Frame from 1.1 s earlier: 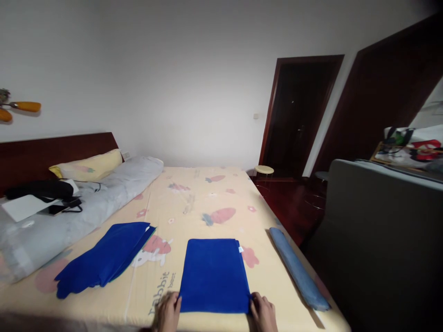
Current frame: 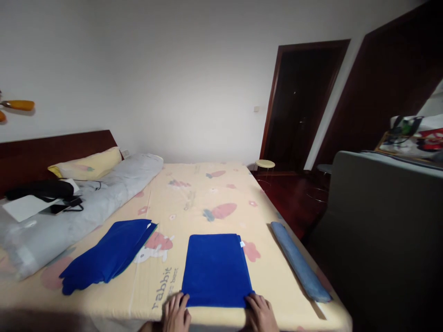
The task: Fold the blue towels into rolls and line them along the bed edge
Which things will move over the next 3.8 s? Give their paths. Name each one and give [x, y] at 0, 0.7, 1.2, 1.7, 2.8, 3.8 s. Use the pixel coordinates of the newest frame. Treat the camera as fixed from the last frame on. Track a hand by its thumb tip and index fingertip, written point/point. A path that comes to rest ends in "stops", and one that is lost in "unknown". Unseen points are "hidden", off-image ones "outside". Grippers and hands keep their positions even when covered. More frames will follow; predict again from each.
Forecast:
blue towel: [216, 269] [217, 269] [217, 273] [216, 276] [216, 273] [216, 282]

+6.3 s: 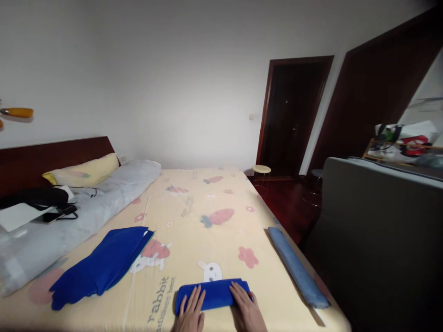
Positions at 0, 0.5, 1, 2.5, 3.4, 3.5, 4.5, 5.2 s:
blue towel: [213, 294] [214, 295] [214, 297] [222, 300] [276, 228] [276, 232] [285, 265] [285, 265]
left hand: [198, 314]/[205, 291] [196, 307]/[202, 282] [202, 317]/[210, 294] [214, 319]/[215, 297] [212, 325]/[213, 302] [207, 318]/[208, 300] unknown
right hand: [238, 309]/[228, 287] [241, 305]/[230, 280] [222, 313]/[213, 295] [227, 282]/[220, 273] [276, 217]/[268, 213] [282, 235]/[273, 232] unknown

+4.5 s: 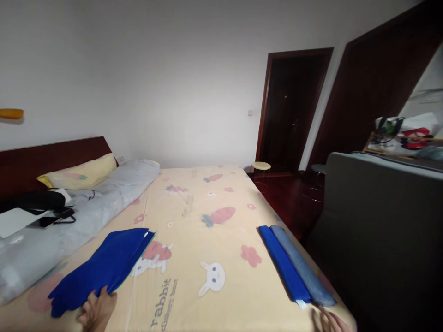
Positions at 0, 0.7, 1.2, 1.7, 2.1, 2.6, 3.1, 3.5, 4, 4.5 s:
blue towel: [106, 266] [110, 263] [183, 264] [224, 275] [226, 296] [234, 301] [243, 299] [221, 287] [210, 289] [209, 283]

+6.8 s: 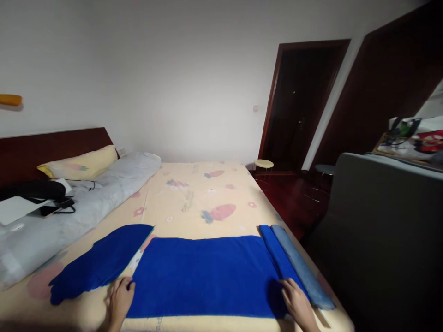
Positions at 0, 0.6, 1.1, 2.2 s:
blue towel: [206, 275] [206, 268] [206, 270] [206, 261]
right hand: [282, 288]/[276, 283] [259, 244]/[253, 240] unknown

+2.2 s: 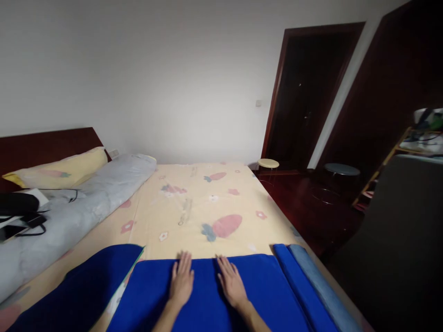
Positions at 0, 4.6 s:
right hand: [220, 275]/[218, 260] outside/[248, 304]

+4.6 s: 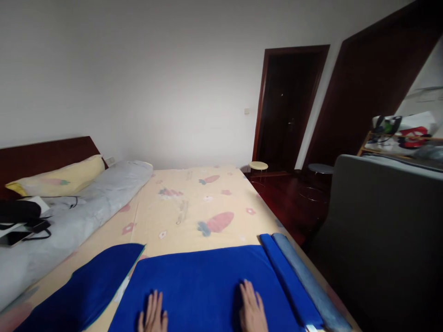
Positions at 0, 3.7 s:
right hand: [245, 308]/[240, 285] [229, 307]/[220, 289]

